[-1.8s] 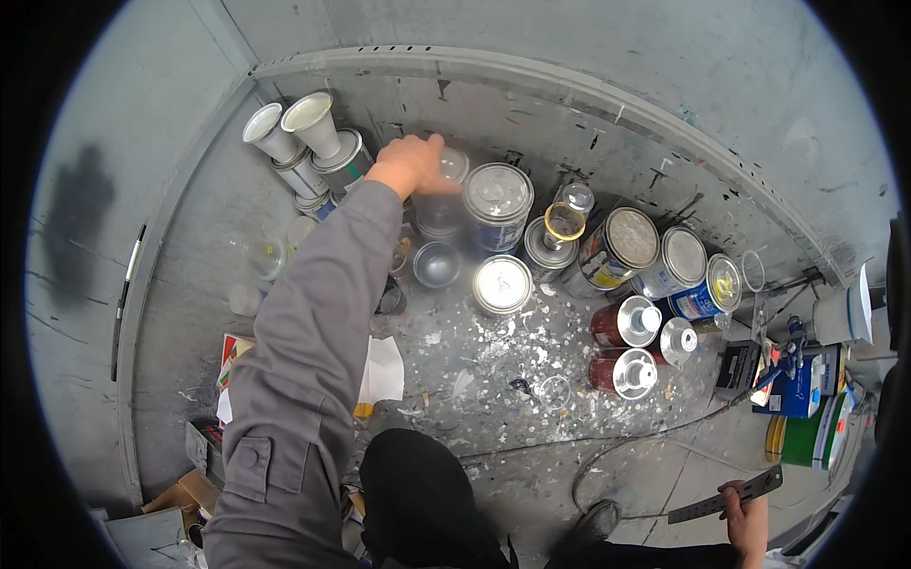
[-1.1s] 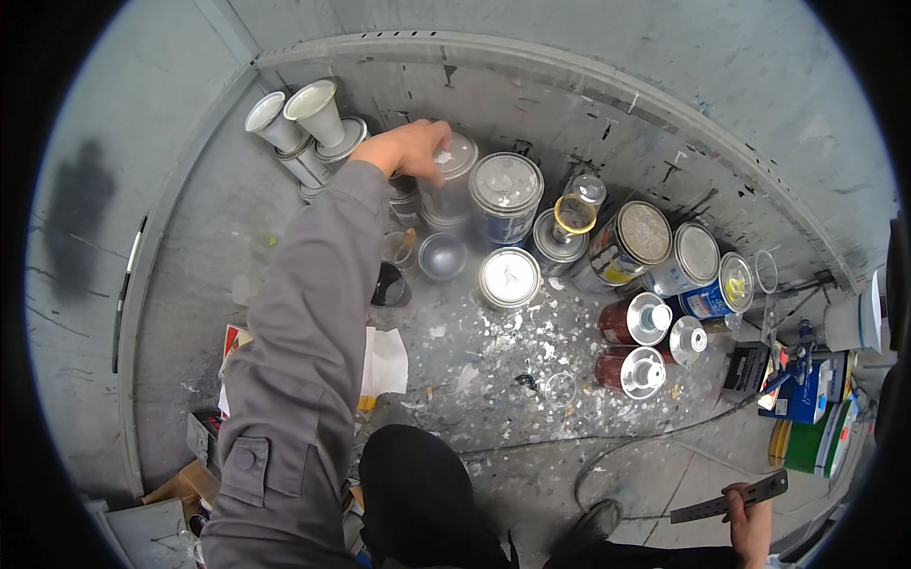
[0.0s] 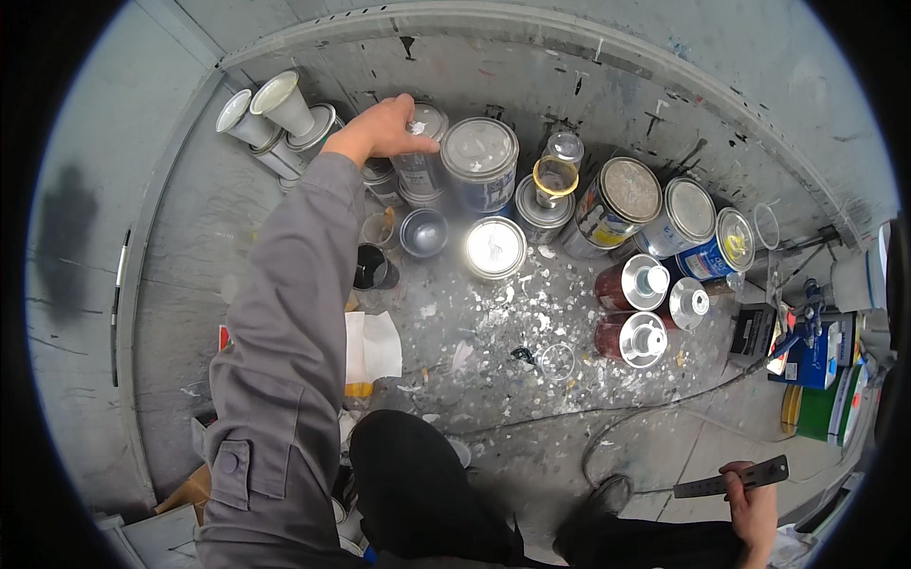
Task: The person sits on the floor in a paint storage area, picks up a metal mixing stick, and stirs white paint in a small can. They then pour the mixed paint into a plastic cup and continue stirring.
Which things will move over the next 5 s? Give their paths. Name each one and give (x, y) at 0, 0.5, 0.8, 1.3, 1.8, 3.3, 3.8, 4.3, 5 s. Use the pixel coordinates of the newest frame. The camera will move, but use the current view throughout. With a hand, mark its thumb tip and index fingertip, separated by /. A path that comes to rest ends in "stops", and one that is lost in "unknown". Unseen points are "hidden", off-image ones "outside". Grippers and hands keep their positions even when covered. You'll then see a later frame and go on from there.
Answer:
metal mixing stick: (732, 479) (729, 481) (731, 483) (732, 496) (737, 503) (726, 521) (728, 521) (728, 513) (724, 510)
small paint can with stained lid: (494, 249) (494, 249) (494, 249) (494, 249) (494, 249) (478, 247) (487, 257) (704, 225) (605, 294)
left hand: (433, 150)/(406, 120) (427, 149)/(403, 120) (425, 151)/(406, 120) (442, 126)/(421, 107) (497, 159)/(479, 128) (481, 280)/(464, 239) (490, 286)/(479, 248) (676, 255)/(689, 184) (588, 329)/(607, 275)
right hand: (732, 477)/(727, 477) (726, 480)/(722, 475) (728, 481)/(721, 475) (725, 494)/(721, 487) (735, 501)/(729, 495) (725, 522)/(721, 514) (723, 522)/(720, 514) (714, 518)/(714, 510) (709, 516)/(709, 508)

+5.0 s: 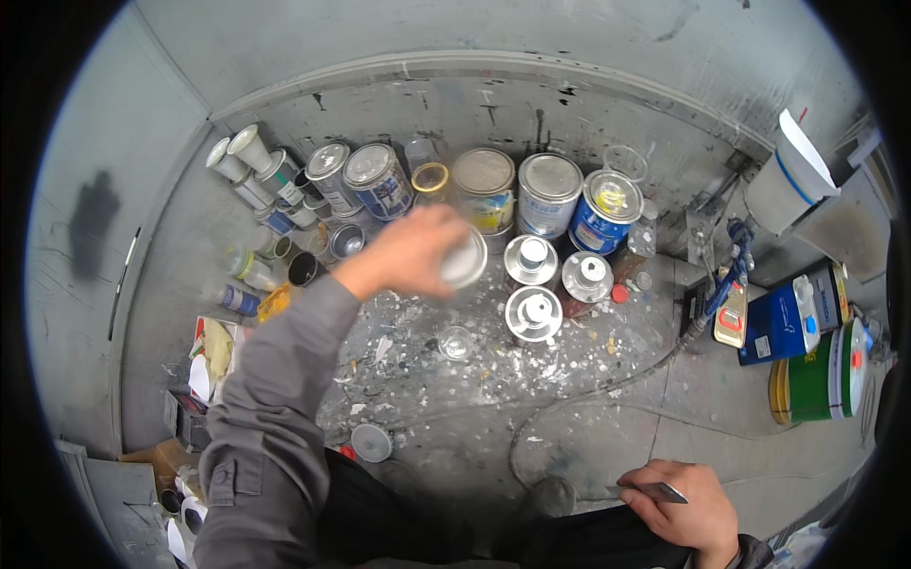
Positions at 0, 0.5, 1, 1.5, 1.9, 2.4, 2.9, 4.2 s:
metal mixing stick: (648, 492) (637, 488) (636, 482) (627, 481) (639, 491) (640, 510) (622, 539) (486, 407)
small paint can with stained lid: (460, 257) (483, 284) (475, 286) stops
stacked clear cups with yellow rim: (428, 174) (428, 174) (432, 174) (489, 116) (564, 139) stops
small can of white paint: (446, 223) (446, 223) (446, 223) (446, 223) (446, 223) (448, 220) (447, 224) (410, 357)
round metal can lid: (440, 209) (440, 209) (440, 209) (440, 209) (440, 209) (446, 205) (444, 217) (407, 352)
left hand: (450, 291)/(459, 241) (480, 314)/(486, 273) (431, 163)/(429, 139) (492, 85)/(486, 55) (558, 111)/(558, 74) (448, 229)/(447, 192) (446, 246)/(445, 208) (410, 389)/(408, 354)
right hand: (623, 498)/(625, 489) (614, 496)/(616, 488) (605, 491)/(609, 483) (602, 491)/(606, 483) (614, 497)/(616, 486) (612, 508)/(615, 494) (601, 540)/(606, 522) (453, 393)/(471, 415)

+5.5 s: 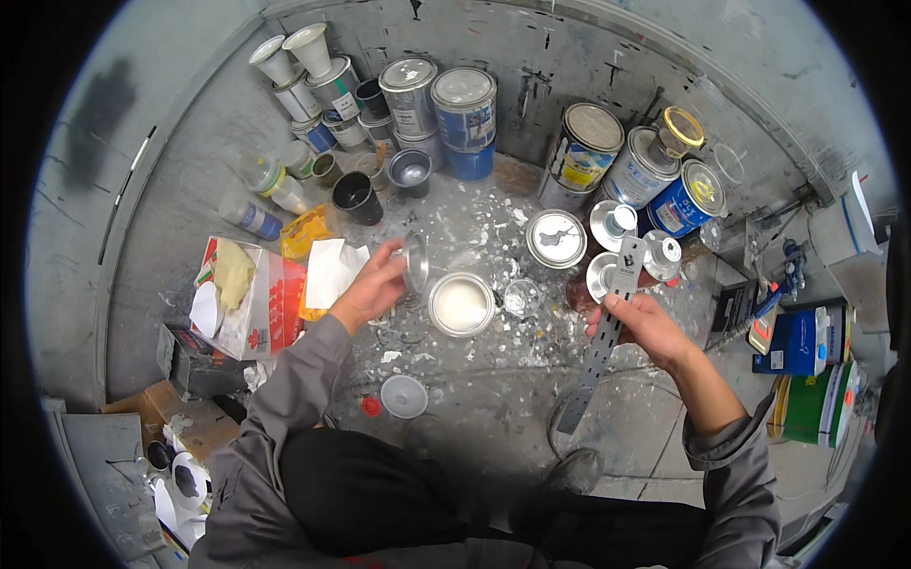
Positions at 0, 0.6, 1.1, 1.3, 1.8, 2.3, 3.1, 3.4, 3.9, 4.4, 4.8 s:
metal mixing stick: (605, 334) (647, 326) (694, 330) (647, 295) (493, 237) (495, 262) (509, 253) (493, 272) (498, 259) (497, 261) (507, 250)
round metal can lid: (416, 265) (409, 284) stops
clear plastic cup: (521, 299) (521, 299) (538, 363) (490, 405) (423, 436) (416, 407) (412, 332) stops
left hand: (402, 259)/(414, 248) (496, 360)/(500, 331) (533, 374)/(528, 364) (499, 420)/(491, 406) (443, 467)/(434, 399) (434, 425)/(424, 379) (424, 343)/(403, 303) (429, 342)/(410, 303) (434, 343)/(410, 304) (433, 343)/(409, 305) (429, 341)/(403, 302)
right hand: (608, 296)/(592, 320) (653, 293)/(637, 323) (724, 281)/(694, 310) (704, 249)/(672, 253) (479, 242)/(477, 236) (479, 283)/(507, 292) (484, 284)/(499, 287) (479, 288)/(505, 299) (475, 285)/(502, 294) (474, 285)/(498, 289) (490, 274)/(503, 282)

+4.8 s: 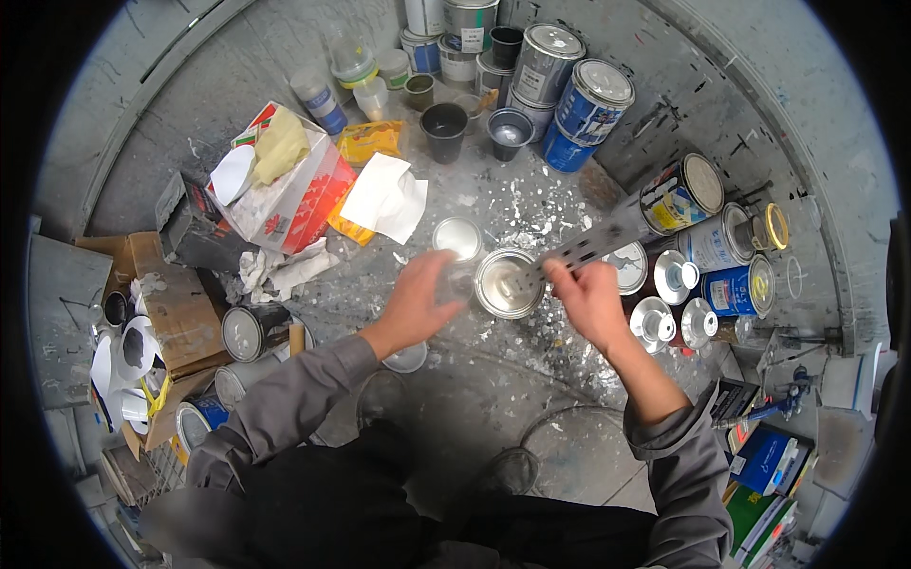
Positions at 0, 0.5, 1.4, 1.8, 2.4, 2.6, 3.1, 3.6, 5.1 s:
metal mixing stick: (576, 252) (601, 263) (692, 334) (691, 329) (580, 257) (593, 263) (669, 279) (692, 371) (623, 266)
clear plastic cup: (453, 286) (458, 285) (470, 279) (469, 276) (461, 277) (461, 279) (474, 280) (471, 276) (462, 280)
left hand: (458, 303)/(450, 254) (465, 299)/(462, 249) (482, 303)/(477, 249) (482, 303)/(477, 250) (467, 299)/(466, 250) (466, 299)/(468, 249) (482, 306)/(481, 251) (483, 306)/(482, 249) (468, 302)/(470, 251)
right hand: (552, 267)/(557, 280) (614, 253)/(601, 270) (673, 338)/(667, 303) (682, 328)/(667, 299) (554, 263)/(554, 280) (584, 259)/(574, 276) (699, 277)/(667, 275) (671, 375)/(674, 341) (657, 254)/(638, 270)

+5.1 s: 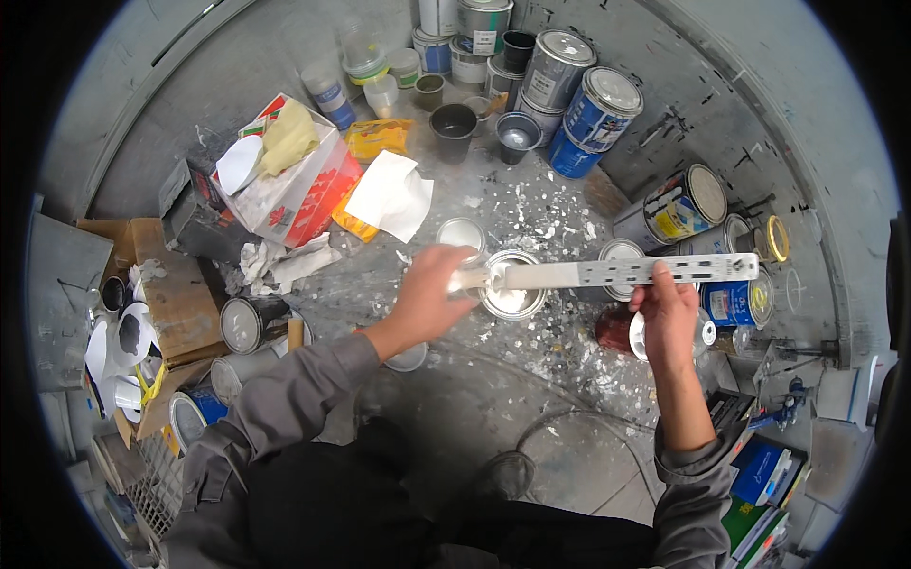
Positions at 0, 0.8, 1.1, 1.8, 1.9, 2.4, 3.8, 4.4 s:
metal mixing stick: (626, 272) (690, 364) (695, 370) (581, 268) (581, 265) (667, 281) (705, 306) (807, 478)
clear plastic cup: (465, 280) (477, 276) (479, 275) (463, 282) (462, 283) (472, 278) (515, 282) (667, 455)
left hand: (471, 302)/(474, 252) (483, 307)/(480, 247) (487, 304)/(484, 249) (474, 304)/(472, 256) (470, 305)/(471, 255) (476, 300)/(475, 254) (515, 313)/(521, 252) (639, 478)/(686, 438)
right hand: (659, 262)/(640, 277) (666, 363)/(668, 335) (671, 373)/(676, 344) (561, 272)/(560, 289) (558, 272)/(556, 297) (683, 277)/(654, 288) (638, 298)/(626, 284) (785, 472)/(772, 463)

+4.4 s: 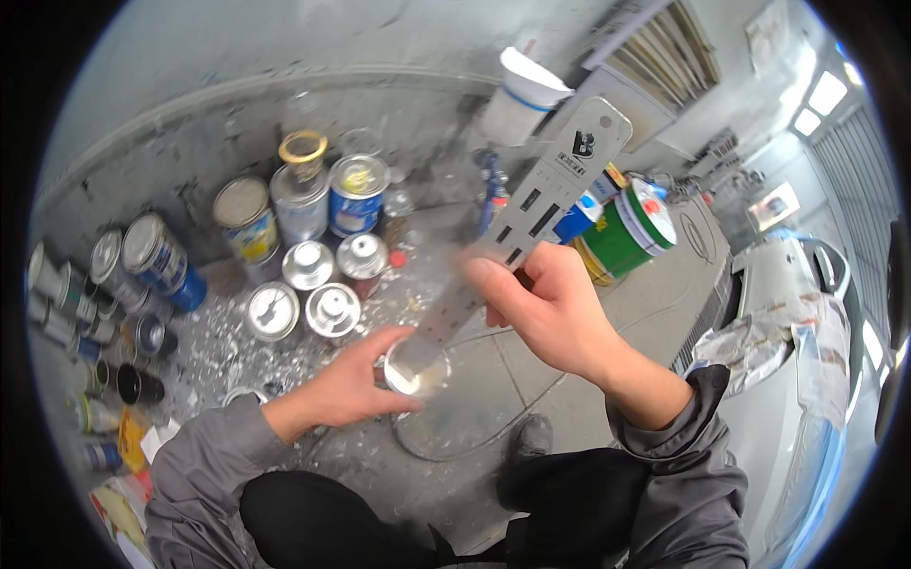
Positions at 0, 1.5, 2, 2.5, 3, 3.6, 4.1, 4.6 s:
metal mixing stick: (520, 228) (591, 158) (588, 175) (619, 222) (620, 229) (615, 230) (613, 231) (613, 210)
clear plastic cup: (417, 367) (564, 254) (550, 273) (564, 297) (564, 299) (560, 300) (557, 300) (560, 290)
blue rectangular thinner can: (576, 218) (570, 212) (647, 225) (670, 312) (669, 321) (667, 319) (665, 317) (667, 286)
left hand: (418, 408)/(418, 335) (580, 286)/(557, 231) (566, 300)/(545, 253) (574, 320)/(563, 277) (572, 323)/(561, 278) (567, 323)/(557, 279) (566, 324)/(556, 279) (572, 314)/(558, 270)
right hand: (474, 272)/(466, 275) (558, 214)/(571, 182) (646, 241)/(637, 199) (667, 317)/(640, 288) (646, 325)/(626, 302) unknown

